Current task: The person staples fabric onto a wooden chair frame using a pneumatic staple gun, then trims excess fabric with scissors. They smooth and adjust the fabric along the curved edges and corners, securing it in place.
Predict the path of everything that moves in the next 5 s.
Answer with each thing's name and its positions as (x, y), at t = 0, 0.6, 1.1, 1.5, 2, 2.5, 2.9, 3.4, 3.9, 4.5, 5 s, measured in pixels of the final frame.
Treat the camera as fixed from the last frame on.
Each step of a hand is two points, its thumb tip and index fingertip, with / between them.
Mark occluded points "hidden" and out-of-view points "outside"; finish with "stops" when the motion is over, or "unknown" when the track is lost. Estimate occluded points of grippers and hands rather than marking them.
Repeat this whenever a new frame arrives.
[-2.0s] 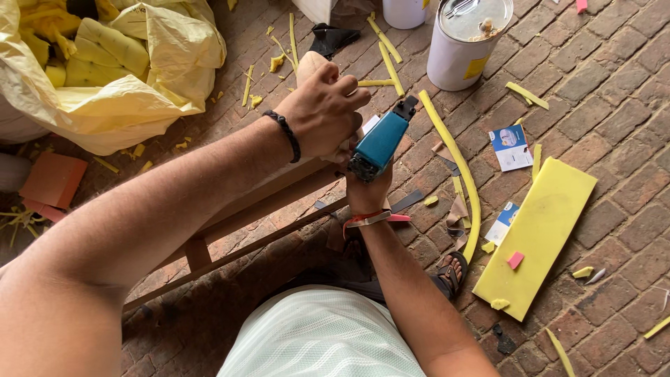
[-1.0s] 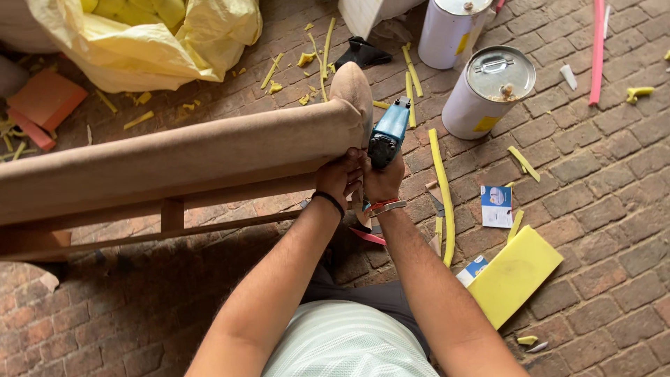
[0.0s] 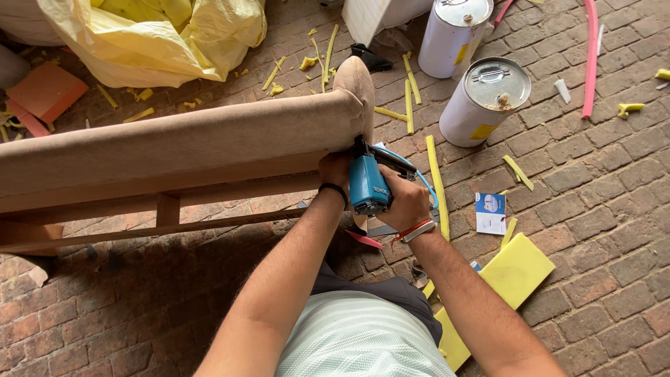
blue pneumatic staple gun: (370, 180) (372, 186) (376, 185) (374, 186) (366, 192) (365, 201) (378, 201) (374, 201) (421, 197) (411, 75) (313, 67)
wooden chair frame with beige fabric: (188, 162) (197, 167) (200, 168) (204, 165) (204, 170) (206, 178) (200, 180) (196, 179) (191, 174) (173, 154) (201, 156)
left hand: (356, 143)/(361, 147) (359, 151)/(365, 149) (351, 145)/(350, 147) (354, 147)/(353, 145) (357, 152)/(358, 146) (352, 173)/(355, 167) (343, 171)/(344, 166) (338, 171)/(339, 165) (342, 167)/(341, 161) (330, 95)/(328, 109) (255, 110)/(229, 96)
right hand: (367, 197)/(376, 165) (369, 203)/(379, 172) (365, 198)/(378, 174) (360, 195)/(371, 188) (353, 204)/(363, 190) (358, 210)/(371, 191) (369, 214)/(378, 206) (357, 212)/(367, 211) (402, 212)/(410, 209) (400, 99)/(403, 87) (331, 74)/(324, 69)

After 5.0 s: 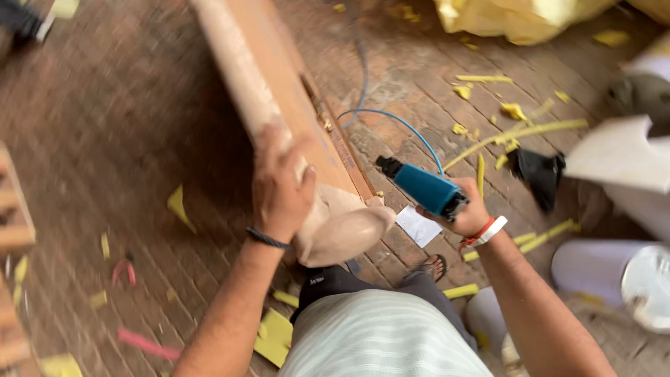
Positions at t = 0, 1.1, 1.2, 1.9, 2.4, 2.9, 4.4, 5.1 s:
blue pneumatic staple gun: (424, 188) (329, 189) (318, 192) (313, 202) (319, 194) (316, 198) (373, 1) outside
wooden chair frame with beige fabric: (288, 115) (255, 101) stops
brass-handled scissors: (320, 111) (320, 111) (320, 111) (320, 111) (320, 111) (320, 111) (306, 86) (305, 81)
left hand: (315, 168)/(308, 142) (273, 222)/(233, 221) (272, 225)/(222, 222) (270, 225)/(229, 224) (268, 223)/(224, 222) (267, 216)/(232, 219) (319, 93)/(306, 98) (312, 85)/(302, 86)
right hand: (419, 213)/(427, 201) (344, 184)/(318, 184) (336, 189)/(311, 189) (333, 199)/(302, 196) (341, 188)/(311, 189) (339, 190)/(314, 190) (369, 4)/(357, 9) outside

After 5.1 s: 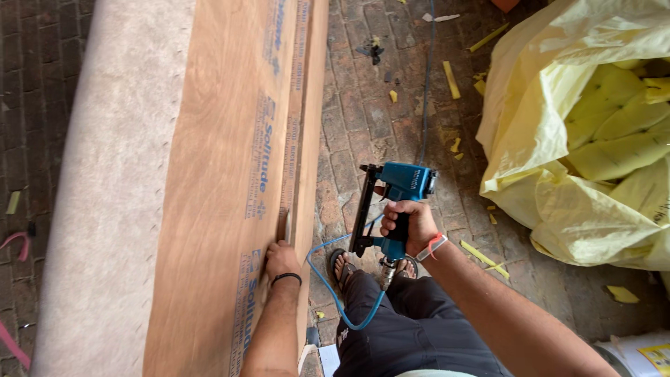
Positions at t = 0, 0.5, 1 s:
blue pneumatic staple gun: (396, 199) (406, 171) (420, 42)
brass-handled scissors: (285, 232) (340, 258) (368, 144)
left hand: (288, 247)/(278, 240) (346, 225)/(343, 237) (391, 96)/(383, 120)
right hand: (391, 203)/(382, 197) (406, 173)/(407, 179) (420, 34)/(398, 41)

